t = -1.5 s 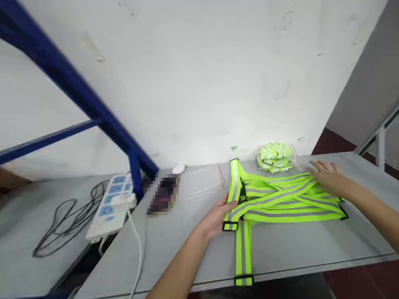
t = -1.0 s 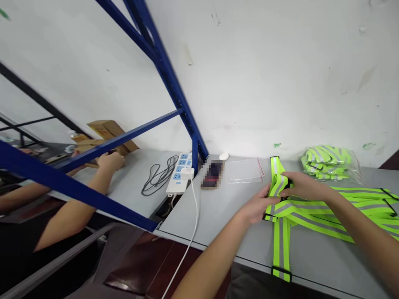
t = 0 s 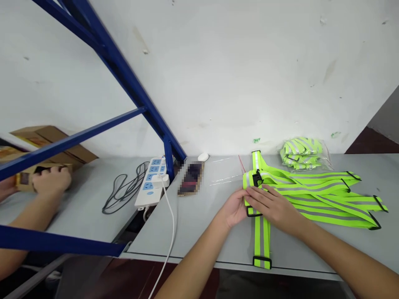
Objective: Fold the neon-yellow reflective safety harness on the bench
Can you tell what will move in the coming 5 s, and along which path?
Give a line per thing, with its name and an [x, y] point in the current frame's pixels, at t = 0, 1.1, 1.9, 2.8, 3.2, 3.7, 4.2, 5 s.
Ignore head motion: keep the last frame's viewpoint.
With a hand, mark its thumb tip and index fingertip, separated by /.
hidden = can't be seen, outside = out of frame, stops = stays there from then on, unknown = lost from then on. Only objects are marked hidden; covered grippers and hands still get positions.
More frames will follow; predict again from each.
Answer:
neon-yellow reflective safety harness: [302, 203] [293, 198] [303, 203] [307, 208] [315, 221] [321, 223] [318, 169] [293, 203]
right hand: [261, 205]/[244, 198] [338, 211]/[336, 196] [242, 227]/[253, 187] [311, 224]/[301, 203] [326, 223]/[318, 205] [319, 219]/[309, 208] [337, 144]/[323, 148] [344, 200]/[330, 186]

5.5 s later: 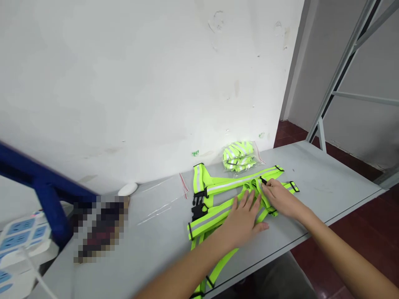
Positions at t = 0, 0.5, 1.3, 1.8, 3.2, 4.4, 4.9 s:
neon-yellow reflective safety harness: [231, 218] [232, 215] [238, 219] [237, 220] [222, 199] [211, 194] [210, 185]
left hand: [270, 226]/[262, 197] [268, 226]/[261, 198] [237, 212]/[238, 219] [233, 212]/[232, 216] unknown
right hand: [263, 189]/[262, 193] [262, 192]/[266, 185] [249, 208]/[244, 197] [243, 207]/[253, 200] [236, 203]/[224, 193] [212, 188]/[210, 175] [225, 187]/[215, 183]

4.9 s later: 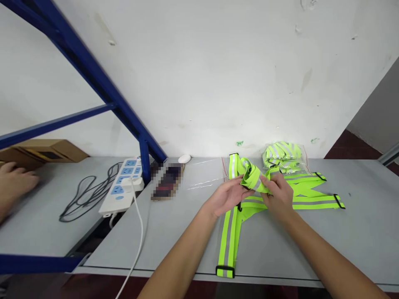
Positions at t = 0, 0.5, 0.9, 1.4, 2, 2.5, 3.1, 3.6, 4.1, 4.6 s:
neon-yellow reflective safety harness: [252, 178] [245, 182] [261, 183] [262, 176] [254, 183] [250, 187] [250, 195] [250, 196] [251, 192] [255, 185]
left hand: [244, 179]/[253, 176] [230, 187]/[252, 177] [245, 198]/[246, 172] [251, 185]/[248, 188] [253, 189]/[239, 183] [252, 190]/[250, 175] [237, 177]/[237, 176] [232, 183]/[232, 185] [238, 179]/[234, 179] [250, 184]/[241, 189]
right hand: [266, 185]/[257, 178] [241, 196]/[245, 180] [264, 182]/[268, 168] [259, 183]/[265, 175] [255, 184]/[256, 170] [249, 196]/[248, 179] [249, 203]/[246, 181] [249, 201]/[247, 180] [250, 193]/[251, 175] [253, 188]/[255, 173]

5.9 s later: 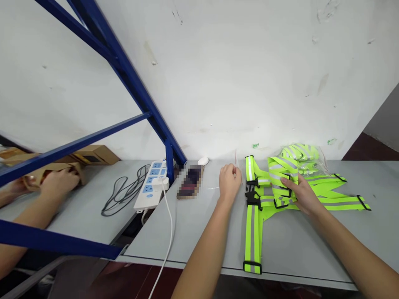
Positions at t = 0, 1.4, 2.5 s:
neon-yellow reflective safety harness: [282, 181] [280, 194] [283, 190]
clear plastic zip bag: [220, 176] [257, 174] [260, 181]
left hand: [237, 172]/[239, 176] [273, 190]/[280, 187] [260, 180]/[261, 188]
right hand: [281, 177]/[281, 168] [299, 203]/[274, 184] [290, 201]/[280, 179]

